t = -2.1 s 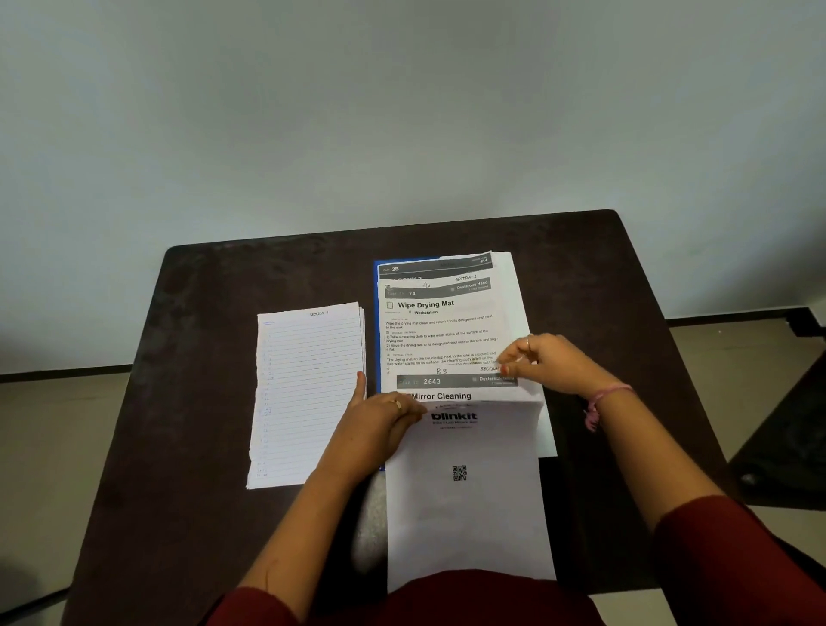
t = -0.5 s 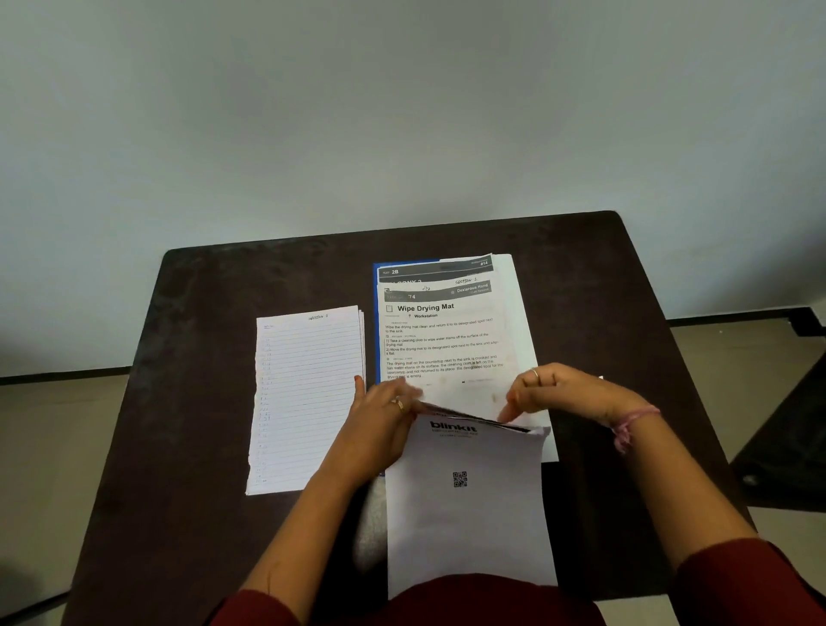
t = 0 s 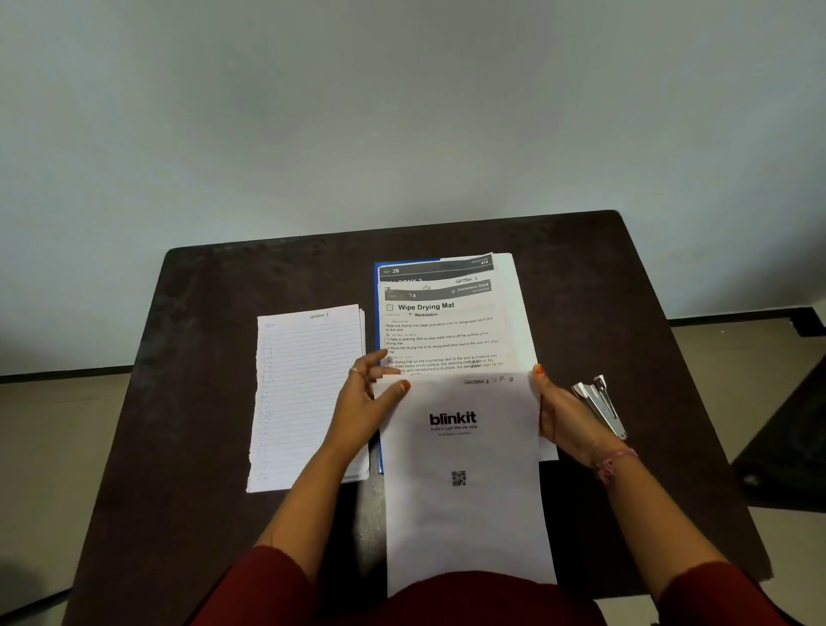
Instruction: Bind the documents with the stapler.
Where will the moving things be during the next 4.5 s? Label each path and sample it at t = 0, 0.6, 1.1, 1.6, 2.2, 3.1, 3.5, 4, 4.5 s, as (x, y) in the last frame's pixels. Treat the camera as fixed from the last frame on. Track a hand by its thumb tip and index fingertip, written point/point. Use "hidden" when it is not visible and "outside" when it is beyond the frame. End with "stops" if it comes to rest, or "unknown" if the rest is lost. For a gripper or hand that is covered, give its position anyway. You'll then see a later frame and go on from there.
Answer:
paper stack with blinkit cover: (463, 480) (464, 479) (459, 478) (469, 489) (473, 478) (469, 467) (472, 464) (480, 462) (483, 469)
left hand: (404, 383)/(388, 352) (407, 394)/(401, 382) (402, 397)/(404, 390) (408, 384)/(420, 368) (398, 355)/(409, 378) (381, 334)/(400, 373) (376, 331)/(391, 371) (390, 370)/(407, 383) (398, 398)/(395, 387)
right hand: (534, 369)/(502, 377) (507, 403)/(507, 383) (501, 416)/(500, 396) (513, 427)/(505, 404) (504, 379)/(492, 345) (490, 362)/(490, 353) (486, 358)/(486, 347) (496, 356)/(494, 345) (509, 360)/(510, 351)

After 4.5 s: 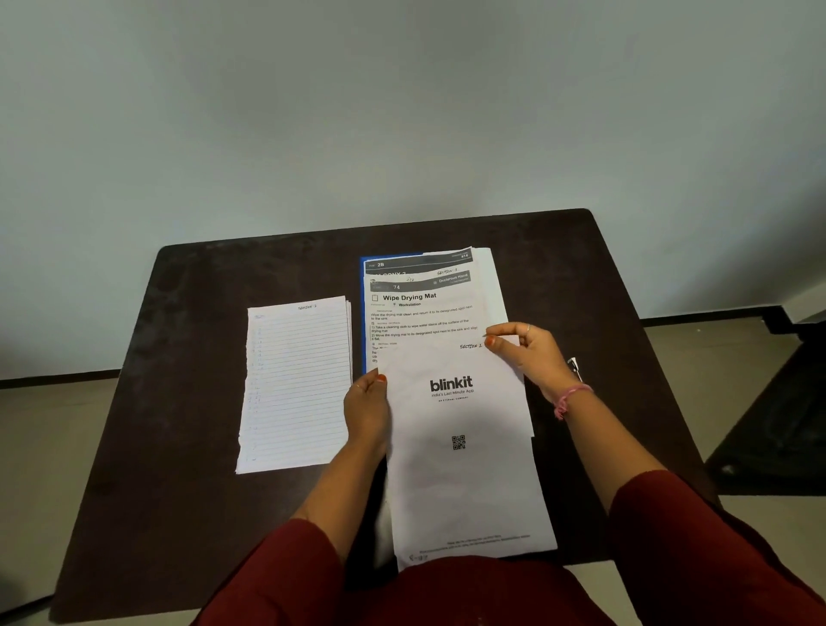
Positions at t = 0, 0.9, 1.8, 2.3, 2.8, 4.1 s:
silver stapler: (574, 369) (574, 369) (570, 374) (480, 340) (426, 343) (399, 354)
left hand: (382, 380)/(380, 371) (381, 382)/(381, 372) (391, 389)/(388, 394) (391, 384)/(392, 375) (392, 382)/(392, 375) (411, 375)/(400, 372)
right hand: (486, 341)/(486, 333) (531, 382)/(523, 376) (559, 389)/(580, 374) (474, 359)/(468, 339) (426, 362)/(416, 338) (402, 360)/(396, 348)

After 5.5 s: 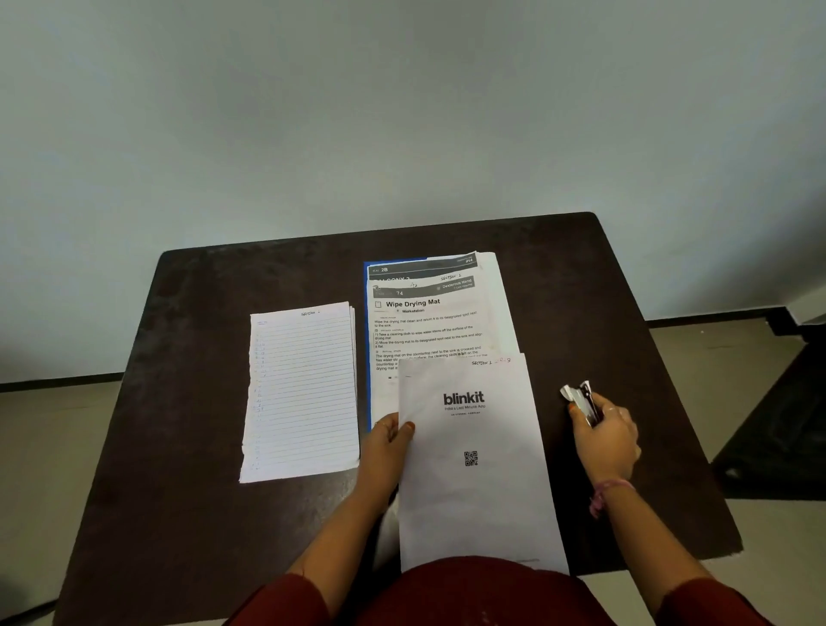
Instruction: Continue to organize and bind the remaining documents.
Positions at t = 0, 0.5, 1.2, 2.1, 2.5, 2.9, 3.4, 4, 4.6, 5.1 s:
paper stack with blinkit cover: (475, 461) (460, 453) (336, 399) (301, 377) (290, 377) stops
paper stack titled Wipe Drying Mat: (432, 339) (432, 339) (432, 339) (432, 339) (432, 339) (432, 339) (432, 339) (432, 339) (437, 349) (445, 371)
left hand: (409, 424)/(419, 424) (393, 421)/(398, 409) (258, 395)/(266, 391) (214, 406)/(209, 395) (235, 379)/(232, 365) (350, 379)/(341, 353) (422, 404)/(384, 345) (424, 404)/(383, 354) (425, 406)/(382, 354) (390, 367)/(367, 337)
right hand: (575, 407)/(594, 398) (564, 407)/(585, 391) (400, 415)/(392, 405) (367, 382)/(368, 372) (439, 377)/(435, 369) (468, 353)/(470, 337) (462, 305)/(466, 270) (451, 293)/(456, 269) (455, 280)/(457, 278) (471, 286)/(464, 279)

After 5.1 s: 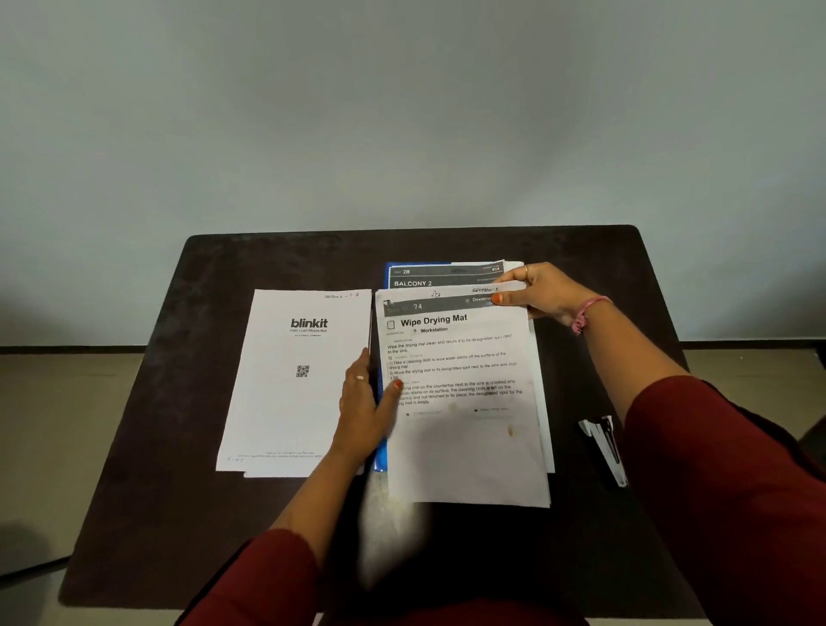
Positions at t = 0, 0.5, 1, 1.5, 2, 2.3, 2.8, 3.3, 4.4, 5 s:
paper stack titled Wipe Drying Mat: (460, 390) (460, 462) (465, 477) (473, 482) (475, 482) (461, 475) stops
left hand: (403, 378)/(382, 344) (388, 421)/(400, 403) (391, 434)/(400, 410) (395, 436)/(403, 418) (393, 434)/(403, 418) (382, 422)/(393, 406) (377, 424)/(390, 405) (395, 408)/(392, 367) (382, 480)/(418, 434) (378, 472)/(417, 434)
right hand: (495, 299)/(489, 290) (496, 370)/(490, 355) (510, 369)/(491, 361) (514, 375)/(504, 366) (523, 381)/(514, 366) (519, 378)/(512, 364) (509, 371)/(502, 360) (511, 385)/(504, 380) (513, 376)/(503, 365) (517, 374)/(503, 373)

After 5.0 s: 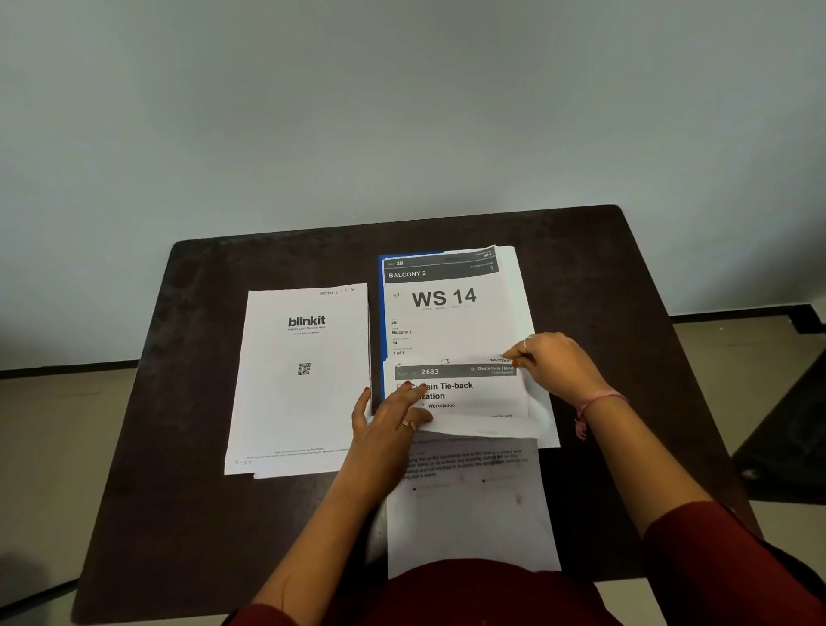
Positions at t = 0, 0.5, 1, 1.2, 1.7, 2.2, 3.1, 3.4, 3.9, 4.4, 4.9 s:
left hand: (388, 461)/(425, 420) (425, 432)/(432, 400) (417, 421)/(435, 406) (402, 447)/(434, 403) (427, 424)/(436, 419) (415, 428)/(437, 415) (415, 438)/(436, 428) (404, 451)/(439, 424) (400, 444)/(433, 416) (430, 412)/(431, 405) (433, 408)/(440, 387)
right hand: (517, 354)/(503, 354) (512, 402)/(501, 399) (505, 348)/(498, 355) (499, 355)/(497, 345) (503, 377)/(500, 376) (499, 368)/(498, 356) (523, 434)/(506, 424) (513, 366)/(506, 353) (506, 374)/(503, 376) (523, 380)/(507, 388) (511, 353)/(498, 379)

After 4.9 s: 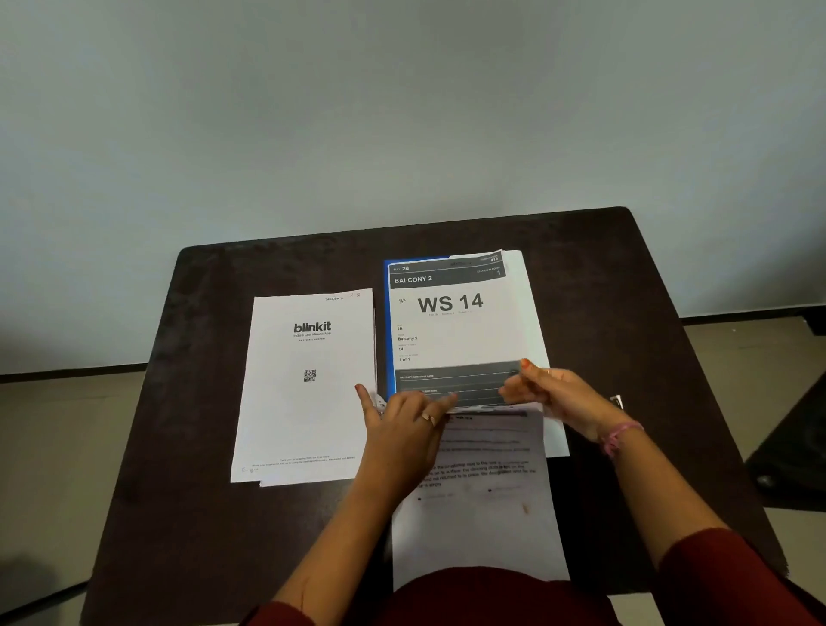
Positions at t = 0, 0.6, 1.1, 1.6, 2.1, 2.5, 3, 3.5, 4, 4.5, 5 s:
paper stack titled Wipe Drying Mat: (474, 480) (471, 475) (470, 474) (465, 469) (462, 471) (473, 478) (467, 476) (469, 471) (470, 459) (482, 470) (486, 471)
left hand: (439, 418)/(446, 396) (448, 376)/(443, 340) (395, 398)/(400, 413) (401, 414)/(413, 408) (398, 411)/(413, 408) (411, 412)/(425, 405) (412, 380)/(413, 362) (410, 351)/(428, 367) (401, 339)/(415, 358) (423, 355)/(428, 368) (414, 401)/(422, 404)
right hand: (519, 362)/(505, 387) (513, 431)/(506, 421) (513, 431)/(508, 416) (516, 404)/(519, 393) (518, 402)/(515, 390) (512, 360)/(505, 345) (517, 371)/(506, 364) (506, 369)/(489, 357) (497, 351)/(482, 341) (504, 358)/(486, 353) (507, 360)/(490, 355)

